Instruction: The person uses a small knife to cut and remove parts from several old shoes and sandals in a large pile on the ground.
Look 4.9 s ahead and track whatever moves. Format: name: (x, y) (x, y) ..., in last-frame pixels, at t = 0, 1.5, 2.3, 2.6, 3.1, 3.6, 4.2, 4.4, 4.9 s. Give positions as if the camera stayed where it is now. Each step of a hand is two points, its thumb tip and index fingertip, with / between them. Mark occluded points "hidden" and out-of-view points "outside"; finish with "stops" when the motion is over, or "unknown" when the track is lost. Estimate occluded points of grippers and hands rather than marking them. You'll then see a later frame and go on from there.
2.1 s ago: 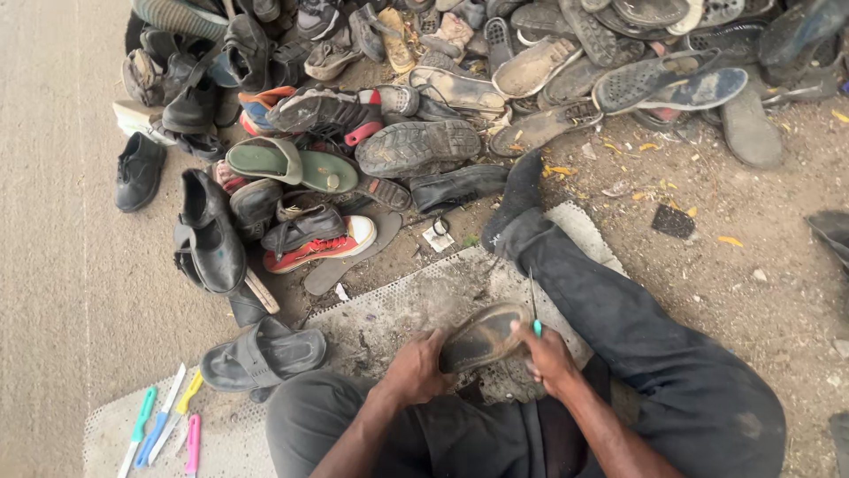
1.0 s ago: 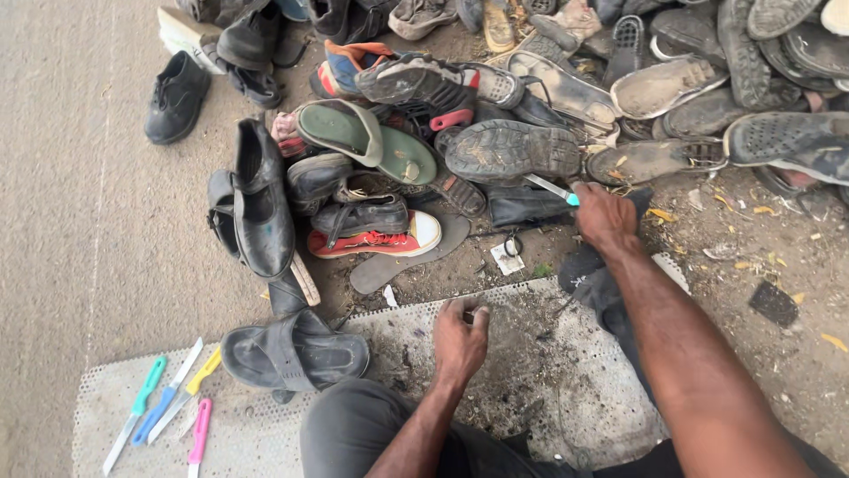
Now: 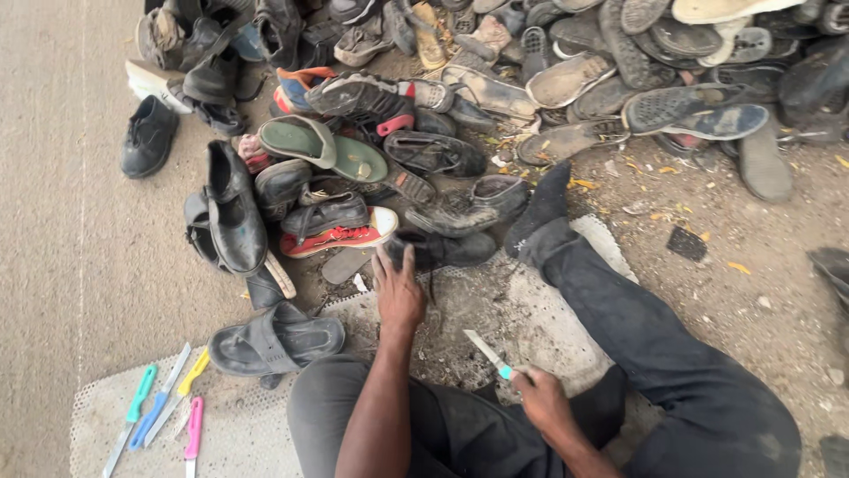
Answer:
teal-handled knife: (495, 361) (474, 338) (457, 316) (470, 349) (466, 336) (457, 351) (465, 352) (469, 356) (473, 347)
black lace-up shoe: (440, 250) (464, 278) (465, 274) (471, 284) (473, 280) (463, 278) (464, 280) (468, 286) (462, 281)
left hand: (411, 284)/(408, 244) (436, 311)/(435, 313) (446, 315)/(440, 313) (446, 308)/(436, 309) (459, 320)/(459, 308) (451, 306)/(445, 301) (457, 323)/(449, 315) (449, 314)/(439, 320) (441, 319)/(439, 302)
right hand: (512, 372)/(508, 372) (490, 362)/(491, 344) (461, 326)/(465, 324) (481, 366)/(482, 355) (470, 345)/(472, 346) (459, 365)/(460, 376) (466, 361)/(467, 367) (467, 365)/(471, 366) (473, 357)/(477, 359)

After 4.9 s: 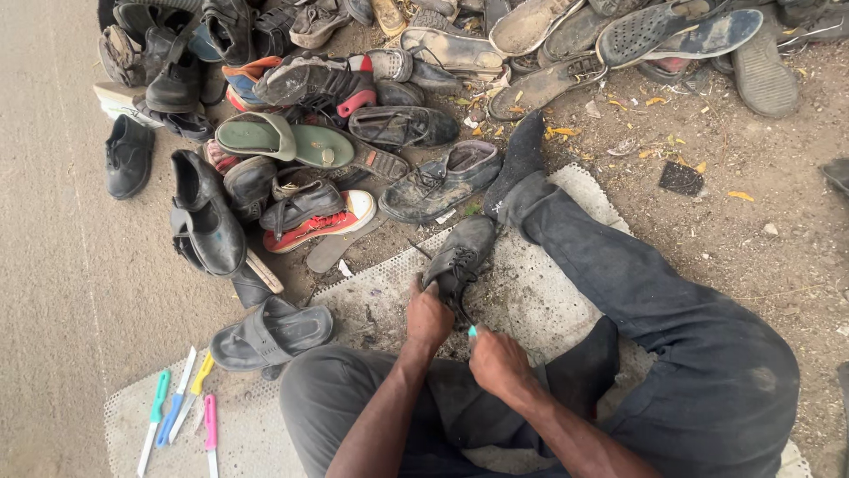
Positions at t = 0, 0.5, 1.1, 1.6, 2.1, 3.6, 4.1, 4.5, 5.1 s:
teal-handled knife: (471, 328) (467, 318) (466, 321) (459, 319) (457, 324) (475, 340) (484, 342) (488, 322) (475, 306)
black lace-up shoe: (459, 260) (462, 257) (435, 266) (430, 268) (430, 268) (435, 253) (444, 252) (438, 248) (437, 243)
grey insole: hidden hidden (408, 297) (432, 320) hidden hidden hidden hidden hidden
left hand: (437, 302)/(435, 285) (436, 293)/(435, 290) (398, 299)/(393, 303) (435, 375)/(432, 367) (709, 447)/(766, 378) (463, 283)/(456, 282) (481, 272)/(474, 274) (478, 284)/(469, 284) (472, 280)/(472, 272)
right hand: (471, 338)/(477, 339) (476, 330)/(471, 333) (471, 331)/(476, 330) (463, 330)/(466, 329) (459, 328)/(461, 328) (478, 350)/(481, 353) (482, 349)/(483, 353) (486, 328)/(488, 336) (472, 312)/(473, 322)

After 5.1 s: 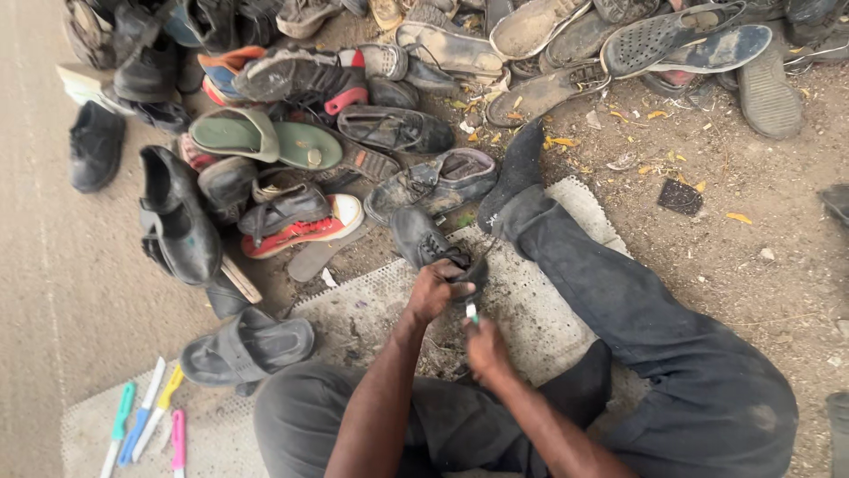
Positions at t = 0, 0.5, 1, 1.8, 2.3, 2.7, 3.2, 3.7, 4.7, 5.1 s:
teal-handled knife: (471, 312) (460, 321) (478, 321) (469, 329) (461, 326) (464, 333) (461, 302) (465, 336) (473, 323) (472, 355)
black lace-up shoe: (435, 247) (436, 240) (425, 262) (433, 282) (432, 284) (424, 285) (434, 282) (438, 263) (437, 277) (437, 275)
left hand: (469, 287)/(470, 278) (472, 268)/(468, 262) (456, 297)/(451, 296) (456, 282)/(444, 283) (448, 266)/(440, 268) (436, 253)/(431, 257) (452, 276)/(445, 271) (444, 255)/(435, 252) (479, 282)/(476, 252) (473, 272)/(464, 264)
right hand: (467, 319)/(468, 328) (450, 326)/(452, 334) (477, 329)/(476, 343) (467, 338)/(473, 358) (455, 332)/(459, 350) (466, 350)/(469, 365) (461, 303)/(468, 327) (469, 352)/(473, 370) (474, 325)/(481, 348) (470, 370)/(476, 391)

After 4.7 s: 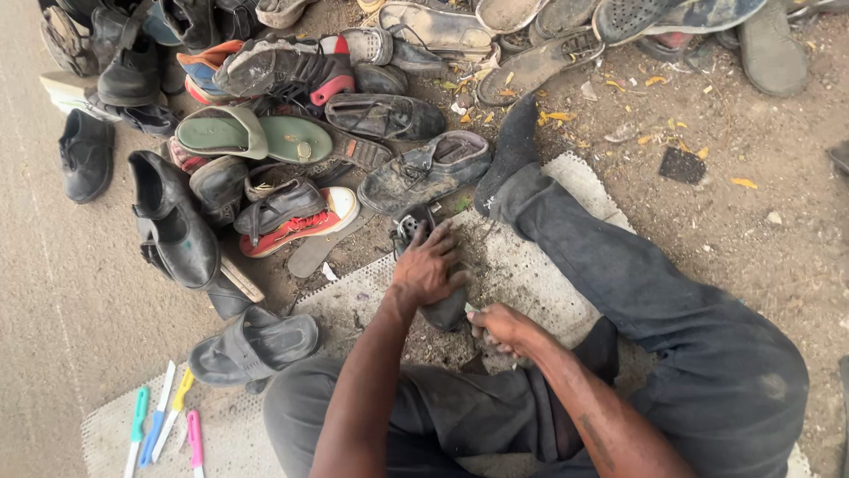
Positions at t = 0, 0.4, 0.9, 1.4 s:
teal-handled knife: (471, 312) (471, 344) (470, 351) (477, 290)
black lace-up shoe: (431, 270) (431, 267) (435, 271) (389, 310)
left hand: (474, 271)/(469, 241) (467, 262)/(458, 254) (467, 255)/(454, 252) (453, 284)/(433, 265)
right hand: (472, 314)/(480, 337) (471, 359)/(478, 379) (468, 365)/(474, 386) (481, 302)/(496, 311)

